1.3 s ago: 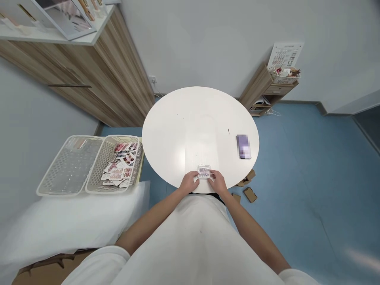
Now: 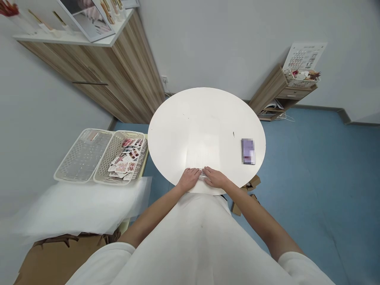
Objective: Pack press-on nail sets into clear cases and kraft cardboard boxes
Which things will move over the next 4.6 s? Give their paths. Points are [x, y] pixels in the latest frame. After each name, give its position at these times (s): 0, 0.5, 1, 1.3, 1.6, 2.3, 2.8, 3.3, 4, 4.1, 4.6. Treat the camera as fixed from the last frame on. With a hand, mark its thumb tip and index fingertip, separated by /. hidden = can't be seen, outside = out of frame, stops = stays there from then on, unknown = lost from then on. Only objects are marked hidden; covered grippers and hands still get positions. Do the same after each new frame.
white foam wrapping sheet: [203, 156] [202, 159] [202, 162] [202, 166] [202, 167] [196, 174] [194, 171] [194, 169] [197, 169] stops
left hand: [196, 177]/[202, 173] [197, 175]/[201, 171] [197, 162]/[199, 158] [201, 175]/[204, 159] [200, 175]/[202, 162] [191, 183]/[195, 172] [186, 171]/[185, 172] [183, 168]/[180, 171] [183, 169]/[184, 161] [188, 173]/[192, 165] [192, 180]/[198, 170]
right hand: [205, 182]/[202, 171] [211, 176]/[206, 170] [208, 161]/[206, 161] [206, 160]/[204, 162] [208, 160]/[205, 157] [203, 181]/[198, 176] [202, 175]/[204, 175] [204, 172]/[206, 173] [210, 172]/[216, 166] [211, 172]/[218, 165] [207, 168]/[209, 170]

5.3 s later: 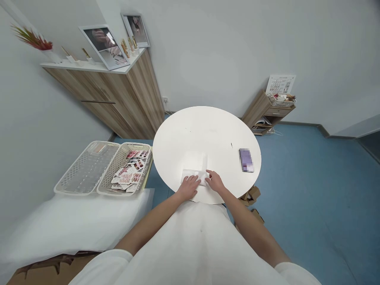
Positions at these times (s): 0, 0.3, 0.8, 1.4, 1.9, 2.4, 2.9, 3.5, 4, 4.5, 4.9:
left hand: [196, 191]/[202, 182] [189, 188]/[187, 177] unknown
right hand: [205, 178]/[205, 172] [198, 185]/[198, 173] [197, 189]/[197, 177] [197, 188]/[195, 179] [199, 183]/[198, 177] [202, 194]/[196, 180] [202, 192]/[200, 193] [204, 178]/[202, 179] [207, 185]/[209, 177] [203, 195]/[203, 184] [200, 190]/[200, 180]

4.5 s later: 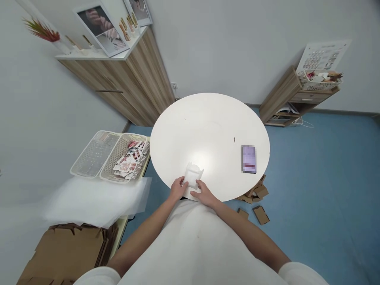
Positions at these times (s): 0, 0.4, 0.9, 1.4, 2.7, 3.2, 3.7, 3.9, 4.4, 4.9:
white foam wrapping sheet: [193, 177] [190, 172] [172, 157] [161, 147] stops
kraft cardboard mailer box: [68, 253] [68, 253] [68, 253] [68, 253] [68, 253] [68, 253] [46, 272] [54, 268] [55, 267] [44, 275]
left hand: [187, 183]/[185, 177] [184, 180]/[182, 175] [168, 168]/[167, 162] [158, 157]/[158, 151] [150, 195]/[150, 191] [129, 219]/[129, 211] [97, 254]/[93, 248] [99, 264]/[90, 260] [86, 271]/[90, 264] [70, 278]/[83, 271]
right hand: [192, 192]/[196, 180] [189, 187]/[194, 175] [169, 168]/[176, 160] [156, 155]/[164, 147] [164, 185]/[170, 170] [136, 215]/[139, 209] [97, 255]/[98, 248] [87, 264]/[89, 257] [71, 250]/[81, 237] [71, 259]/[77, 248]

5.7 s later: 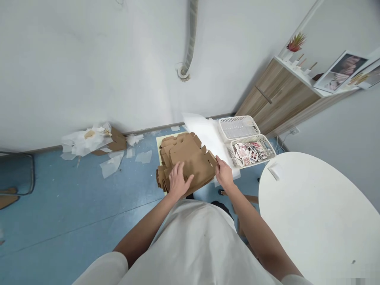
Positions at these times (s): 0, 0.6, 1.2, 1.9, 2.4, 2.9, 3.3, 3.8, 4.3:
kraft cardboard mailer box: [191, 162] [254, 167] [304, 228] [302, 223] [301, 220] [300, 221] [302, 221] [290, 222] [285, 219]
left hand: [192, 175]/[185, 163] [227, 176]/[224, 176] [286, 211]/[282, 209] [283, 203]/[282, 198] [273, 215]/[282, 216] [282, 219]/[292, 218] [283, 220]/[304, 211] [270, 222]/[291, 218] [259, 207]/[277, 197]
right hand: [218, 165]/[216, 156] [287, 196]/[287, 185] [330, 272]/[318, 257] [309, 262]/[310, 255] [319, 254]/[324, 254] [326, 239]/[320, 235] [327, 242]/[320, 238] [308, 243]/[316, 242] [270, 238]/[292, 226]

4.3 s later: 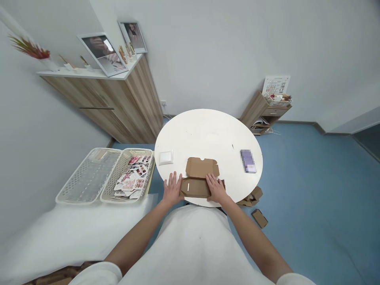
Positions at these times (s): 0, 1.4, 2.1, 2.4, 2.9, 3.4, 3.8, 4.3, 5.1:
left hand: [184, 198]/[183, 176] [177, 190]/[174, 179] [184, 191]/[184, 183] [187, 189]/[185, 184] [183, 190]/[183, 185] [193, 199]/[189, 175] [195, 198]/[191, 175] [196, 198]/[191, 175] [198, 201]/[192, 177]
right hand: [209, 201]/[206, 176] [206, 202]/[203, 178] [206, 199]/[203, 178] [205, 200]/[203, 178] [201, 209]/[201, 179] [204, 205]/[204, 178] [213, 191]/[221, 177] [219, 185]/[217, 184] [215, 192]/[214, 189]

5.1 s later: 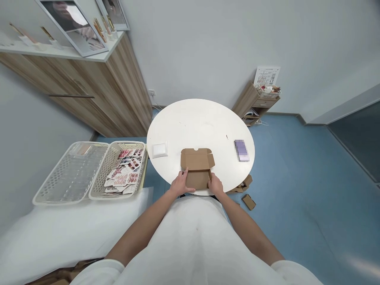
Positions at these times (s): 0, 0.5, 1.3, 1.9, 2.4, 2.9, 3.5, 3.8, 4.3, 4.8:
white foam wrapping sheet: [160, 150] [160, 150] [160, 150] [160, 150] [160, 150] [159, 151] [174, 161] [197, 157] [214, 157] [216, 160]
kraft cardboard mailer box: [197, 169] [197, 169] [210, 158] [217, 148] stops
left hand: [195, 191]/[188, 168] [193, 186]/[181, 171] [203, 174]/[197, 168] [215, 167]/[203, 160] [180, 167]/[171, 164] [158, 155]/[150, 152] [168, 164]/[167, 162] [193, 160]/[191, 157] [215, 166]/[214, 160] [216, 166]/[213, 159]
right hand: [211, 182]/[210, 179] [211, 182]/[214, 176] [223, 171]/[221, 168] [228, 167]/[229, 160] [208, 164]/[207, 157] [166, 154]/[169, 150] [179, 161]/[180, 159] [204, 159]/[204, 156] [220, 165]/[218, 158] [223, 162]/[222, 155]

